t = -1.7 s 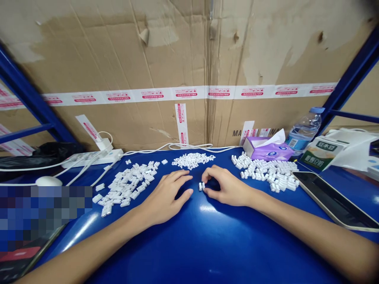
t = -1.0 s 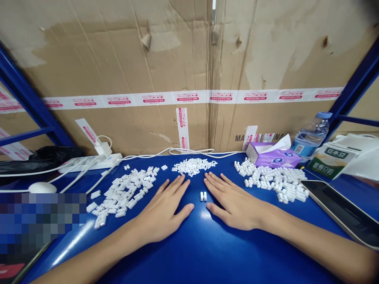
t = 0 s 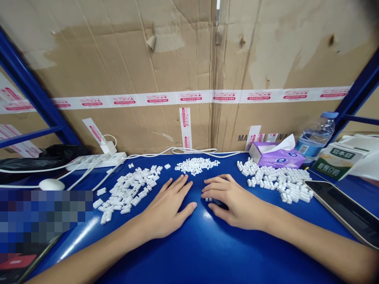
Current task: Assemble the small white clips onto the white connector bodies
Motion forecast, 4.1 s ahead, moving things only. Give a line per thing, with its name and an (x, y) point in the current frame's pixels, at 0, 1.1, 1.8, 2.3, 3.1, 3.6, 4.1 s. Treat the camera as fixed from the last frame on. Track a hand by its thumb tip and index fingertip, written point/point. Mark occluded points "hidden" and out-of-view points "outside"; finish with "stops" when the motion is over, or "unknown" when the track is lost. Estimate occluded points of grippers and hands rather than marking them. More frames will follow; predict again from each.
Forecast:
white connector body: hidden hidden hidden (154, 183) (158, 187) (180, 187) (197, 192)
left hand: (196, 204)/(194, 183) (196, 204)/(194, 183) (176, 179)/(177, 176) (154, 183)/(153, 184) (157, 178)/(161, 178) (182, 187)/(183, 190) (196, 192)/(199, 191)
right hand: (211, 205)/(199, 201) (223, 184)/(217, 173) (206, 209)/(203, 182) unknown

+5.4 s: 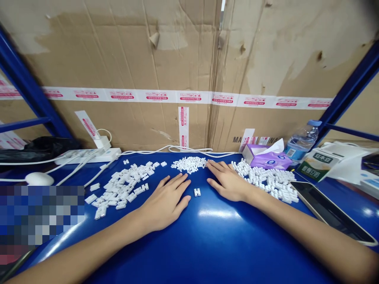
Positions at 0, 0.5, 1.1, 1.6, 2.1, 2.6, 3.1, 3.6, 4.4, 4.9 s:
small white clip: hidden hidden hidden (204, 186) (201, 189) (197, 192) (198, 193) stops
left hand: (189, 196)/(193, 182) (189, 197)/(192, 183) (189, 197)/(192, 183) (189, 196)/(192, 183) (192, 199)/(195, 188) (196, 194)/(197, 192) (197, 199)/(200, 197) stops
right hand: (208, 179)/(204, 164) (210, 180)/(203, 178) (213, 178)/(202, 174) (206, 188)/(203, 190) (205, 193)/(197, 193) (200, 191)/(194, 195) (198, 191)/(197, 192) (199, 192)/(195, 189) (199, 196)/(197, 193) (201, 201)/(197, 191)

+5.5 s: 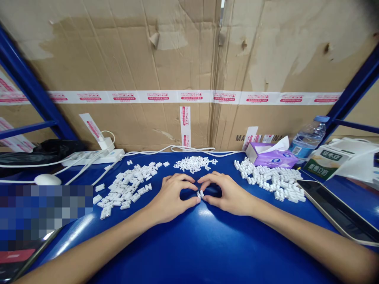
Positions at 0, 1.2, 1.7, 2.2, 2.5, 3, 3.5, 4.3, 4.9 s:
small white clip: hidden hidden (188, 188) (190, 190) (192, 193) (199, 198) (199, 199) (199, 199) hidden
left hand: (200, 198)/(200, 192) (185, 182)/(185, 187) (188, 190)/(192, 186) (187, 192)/(193, 194) (190, 192)/(195, 196) (198, 196)/(201, 200) (198, 194)/(202, 200) (199, 195)/(203, 200) (199, 194)/(200, 194)
right hand: (205, 198)/(201, 191) (209, 194)/(203, 187) (208, 197)/(203, 189) (205, 197)/(203, 192) (206, 198)/(204, 193) (205, 203)/(202, 197) stops

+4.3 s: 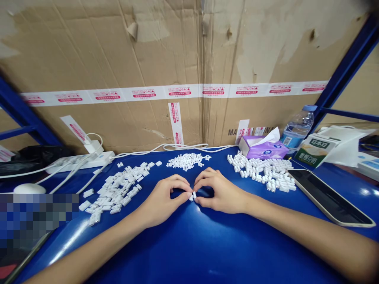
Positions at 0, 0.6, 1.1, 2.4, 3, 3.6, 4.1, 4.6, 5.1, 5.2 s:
white connector body: (193, 196) (193, 196) (193, 197) (195, 191) (194, 192) (218, 176) (231, 166) hidden hidden hidden
left hand: (191, 193)/(195, 198) (191, 192)/(192, 192) (192, 193)/(195, 198) (187, 198)/(190, 180) (187, 198)/(190, 180) unknown
right hand: (197, 202)/(194, 196) (197, 201)/(193, 197) (197, 202)/(193, 197) (199, 199)/(195, 177) (198, 198)/(190, 192) (222, 176)/(222, 179) (234, 168)/(230, 168) (200, 201)/(192, 180) (199, 198)/(193, 175) (199, 185)/(195, 165)

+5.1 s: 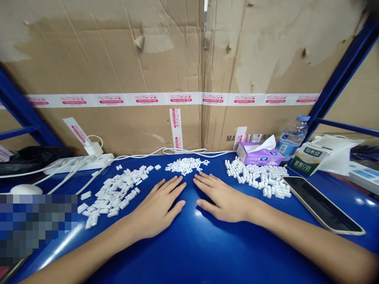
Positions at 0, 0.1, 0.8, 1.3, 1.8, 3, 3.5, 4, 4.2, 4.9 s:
white connector body: hidden hidden hidden hidden hidden hidden hidden (160, 197) (161, 198) (194, 200)
pile of small white clips: (185, 166) (185, 166) (187, 166) (190, 175) stops
left hand: (184, 203)/(188, 186) (183, 197)/(186, 183) (187, 154)/(185, 150) (188, 154)/(192, 155) (164, 146)/(165, 158) (135, 193)/(135, 193) (134, 191)/(137, 191) (164, 190)/(164, 192) (163, 198)/(165, 196) (196, 207)/(201, 197)
right hand: (197, 203)/(192, 180) (197, 190)/(194, 170) (193, 160)/(191, 158) (193, 168)/(186, 164) (209, 170)/(205, 174) (209, 180)/(205, 184) stops

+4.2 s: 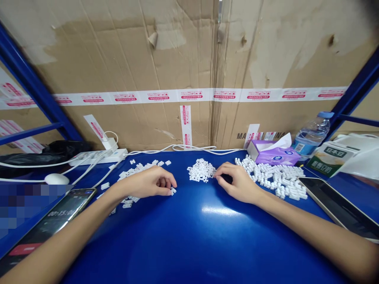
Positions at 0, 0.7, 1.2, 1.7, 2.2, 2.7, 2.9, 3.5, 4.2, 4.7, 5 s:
white connector body: (173, 191) (205, 195) (206, 197) (206, 197) (206, 197) (206, 199) (208, 200) stops
small white clip: hidden hidden hidden hidden (218, 175) (217, 190) (213, 198) (212, 200) (208, 198) (207, 198) (210, 202)
left hand: (174, 192)/(176, 190) (207, 201)/(211, 192) (202, 200)/(208, 192) (204, 203)/(208, 193) (203, 201)/(206, 196) (206, 204)/(207, 200) (208, 206)/(207, 200) (211, 207)/(208, 202) (210, 207)/(211, 203) (209, 207)/(209, 201) (208, 209)/(209, 204)
right hand: (218, 177)/(214, 181) (219, 177)/(214, 181) (221, 179)/(217, 181) (223, 177)/(218, 176) (222, 177)/(216, 176) (218, 192)/(218, 191) (215, 203)/(214, 201) (216, 197)/(207, 202) (210, 196)/(204, 201) (210, 197)/(206, 200) (208, 198)/(207, 199)

